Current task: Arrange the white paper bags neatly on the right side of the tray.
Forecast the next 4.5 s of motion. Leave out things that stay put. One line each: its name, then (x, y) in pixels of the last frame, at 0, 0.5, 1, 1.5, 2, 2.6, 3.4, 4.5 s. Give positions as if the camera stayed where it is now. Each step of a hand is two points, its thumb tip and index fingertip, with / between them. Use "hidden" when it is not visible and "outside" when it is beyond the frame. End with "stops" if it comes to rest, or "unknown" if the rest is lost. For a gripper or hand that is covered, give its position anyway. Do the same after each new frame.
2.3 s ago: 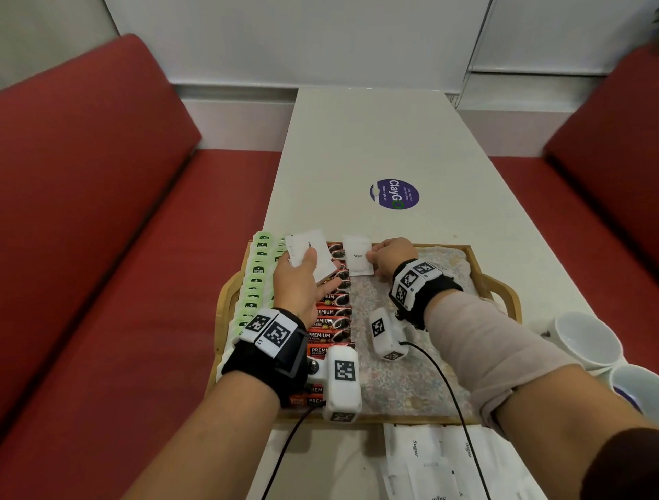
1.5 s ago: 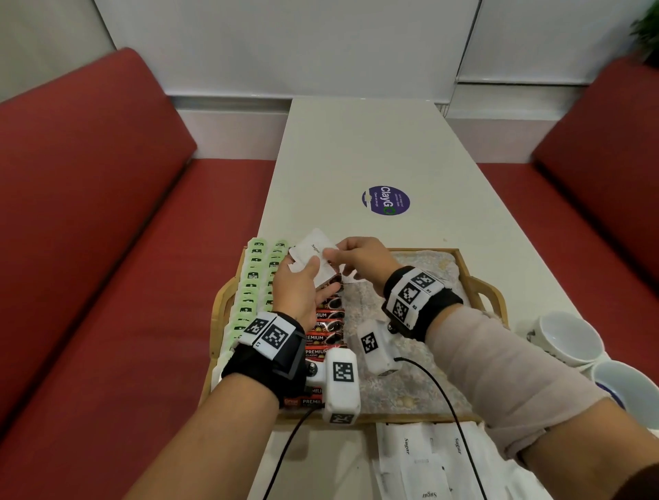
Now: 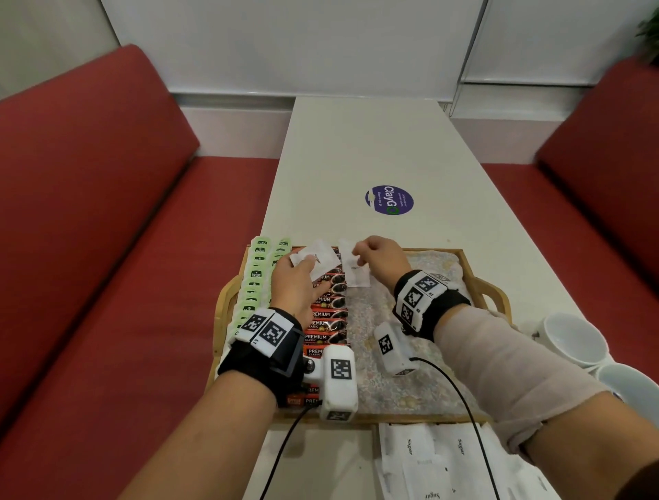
white sugar packet: (318, 260) (337, 251) (364, 273) (356, 275) stops
left hand: (311, 258)/(314, 248) (321, 254)/(326, 250) (308, 265)/(310, 249) (310, 267)/(312, 251) (357, 313)/(362, 303) (472, 458)/(480, 449) outside outside/(497, 491)
right hand: (358, 243)/(355, 254) (343, 241)/(346, 245) (374, 267)/(376, 268) (362, 266)/(371, 263) (392, 300)/(398, 300) (538, 461)/(545, 457) outside/(558, 497) outside

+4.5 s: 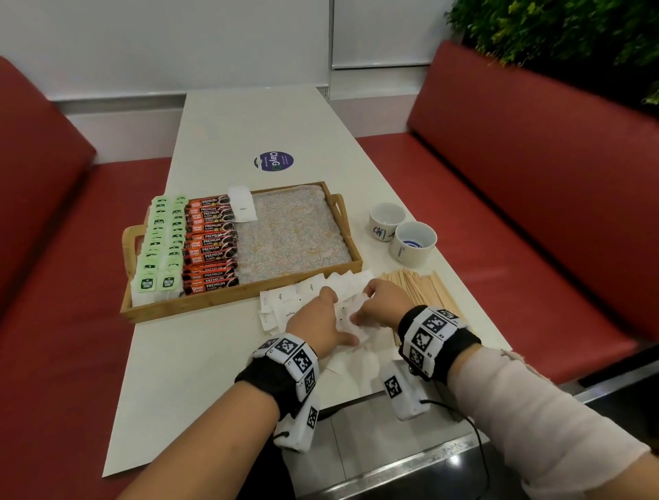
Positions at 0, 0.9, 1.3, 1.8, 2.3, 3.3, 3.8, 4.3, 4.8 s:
bunch of white sugar packets: (348, 312) (344, 305) (327, 289) (288, 258) (236, 216) (207, 196) (212, 201) (200, 204) (199, 204)
white sugar packet: hidden hidden hidden hidden hidden hidden (221, 190) (244, 192) (246, 217)
left hand: (361, 341)/(336, 300) (354, 329)/(328, 299) (340, 259)/(352, 272) (286, 244)/(307, 248) (239, 206)/(245, 201) (202, 193)/(199, 182) (208, 195)/(204, 183) (197, 195)/(192, 184) (196, 195)/(193, 187)
right hand: (350, 318)/(363, 299) (348, 303)/(350, 285) (323, 294)/(312, 266) (282, 252)/(297, 227) (258, 203)/(261, 205) (252, 213)/(250, 207) (226, 179)/(238, 189) (259, 196)/(259, 197) (258, 214)/(264, 224)

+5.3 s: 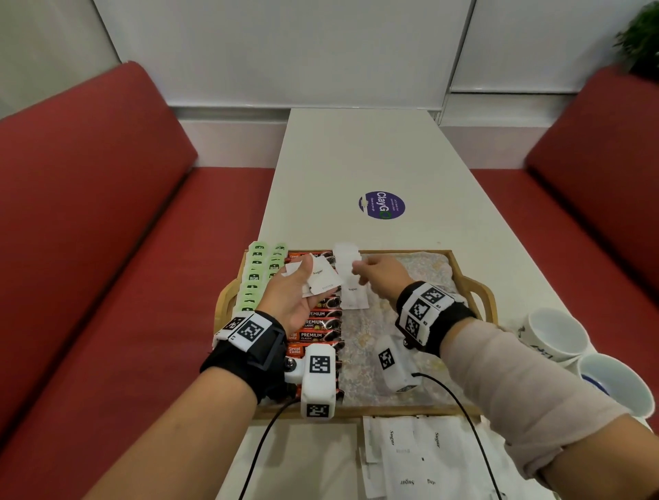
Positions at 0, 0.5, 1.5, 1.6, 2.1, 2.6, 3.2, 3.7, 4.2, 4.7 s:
white sugar packet: hidden hidden hidden hidden hidden (355, 270) (354, 302) (355, 308) (353, 304) (355, 310)
left hand: (311, 256)/(317, 258) (326, 262)/(328, 260) (301, 258)/(310, 263) (300, 257)/(313, 265) (319, 274)/(310, 259) (294, 260)/(300, 255) (301, 260)/(302, 251) (304, 268)/(301, 255) (307, 274)/(304, 262) (318, 277)/(317, 266)
right hand: (354, 263)/(357, 277) (337, 278)/(347, 277) (361, 291)/(368, 296) (361, 292)/(369, 298) (336, 267)/(342, 283) (366, 273)/(370, 281) (360, 301)/(368, 302) (356, 296)/(369, 301) (350, 318)/(371, 307) (342, 261)/(343, 276)

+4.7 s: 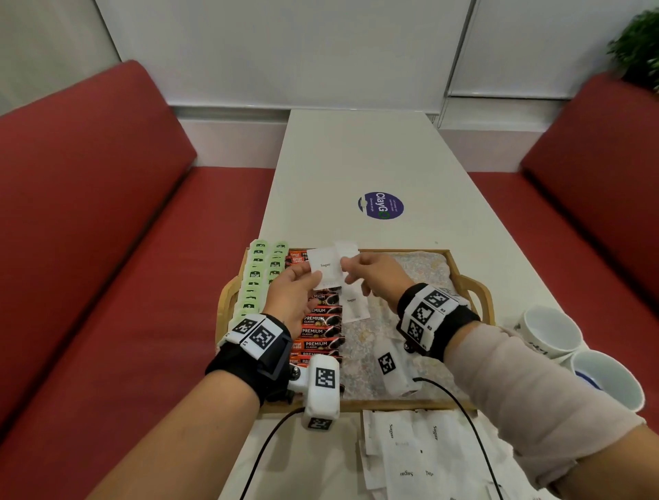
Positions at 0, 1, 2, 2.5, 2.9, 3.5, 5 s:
white sugar packet: (325, 267) (355, 307) stops
bunch of white sugar packets: hidden hidden hidden hidden (409, 470) (397, 479) (391, 435)
left hand: (319, 274)/(318, 263) (318, 274)/(318, 264) (322, 277)/(323, 267) (361, 324)/(364, 316) (382, 404)/(389, 397) (369, 442)/(371, 450) (373, 406)/(377, 434)
right hand: (343, 259)/(344, 273) (357, 310)/(372, 316) (366, 308)/(374, 316) (389, 341)/(404, 346) (427, 470)/(431, 436) outside/(391, 433) (393, 439)/(375, 416)

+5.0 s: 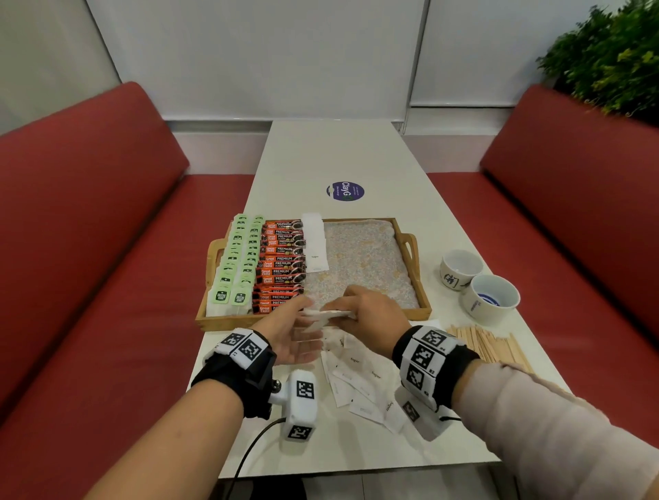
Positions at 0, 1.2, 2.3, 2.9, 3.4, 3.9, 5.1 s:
bunch of white sugar packets: (327, 313) (312, 257) (282, 220) (279, 222) (285, 226) (273, 229) (289, 231)
white sugar packet: hidden hidden hidden hidden hidden (318, 249) (314, 264)
left hand: (319, 303)/(323, 324) (309, 259)/(305, 247) (279, 222)/(275, 214) (277, 224)/(274, 216) (285, 230)/(280, 218) (277, 231)/(268, 220) (298, 237)/(286, 224)
right hand: (329, 317)/(319, 307) (330, 258)/(339, 275) (331, 246)/(328, 242) (321, 260)/(321, 248) (301, 220)/(305, 228) (329, 253)/(332, 254) (304, 217)/(312, 232)

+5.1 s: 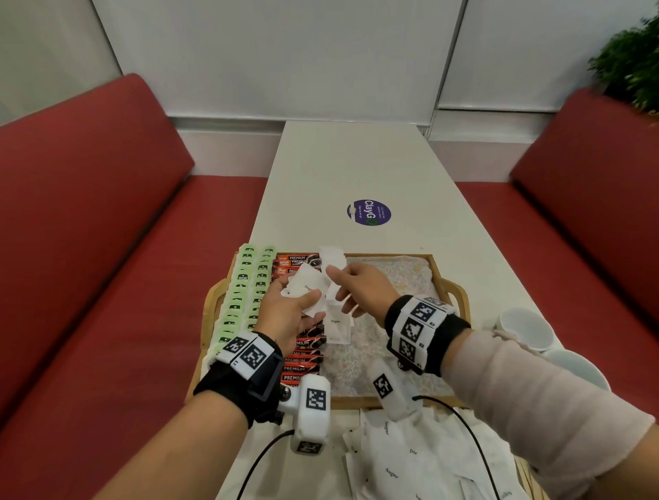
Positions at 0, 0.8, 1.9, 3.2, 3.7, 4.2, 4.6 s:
bunch of white sugar packets: (308, 288) (314, 294) (296, 294) (292, 309) (291, 309) (300, 305) hidden
white sugar packet: hidden (332, 288) (337, 331) hidden hidden hidden hidden
left hand: (318, 291)/(304, 274) (303, 284)/(309, 281) (286, 287)/(290, 283) (284, 298)/(290, 292) (282, 297)/(289, 292) (290, 296)/(297, 290) (295, 301)/(297, 287)
right hand: (327, 266)/(337, 284) (344, 276)/(348, 283) (341, 316)/(347, 316) (348, 322)/(347, 324) (343, 320)/(344, 320) (319, 283)/(324, 296) (335, 306)/(335, 307)

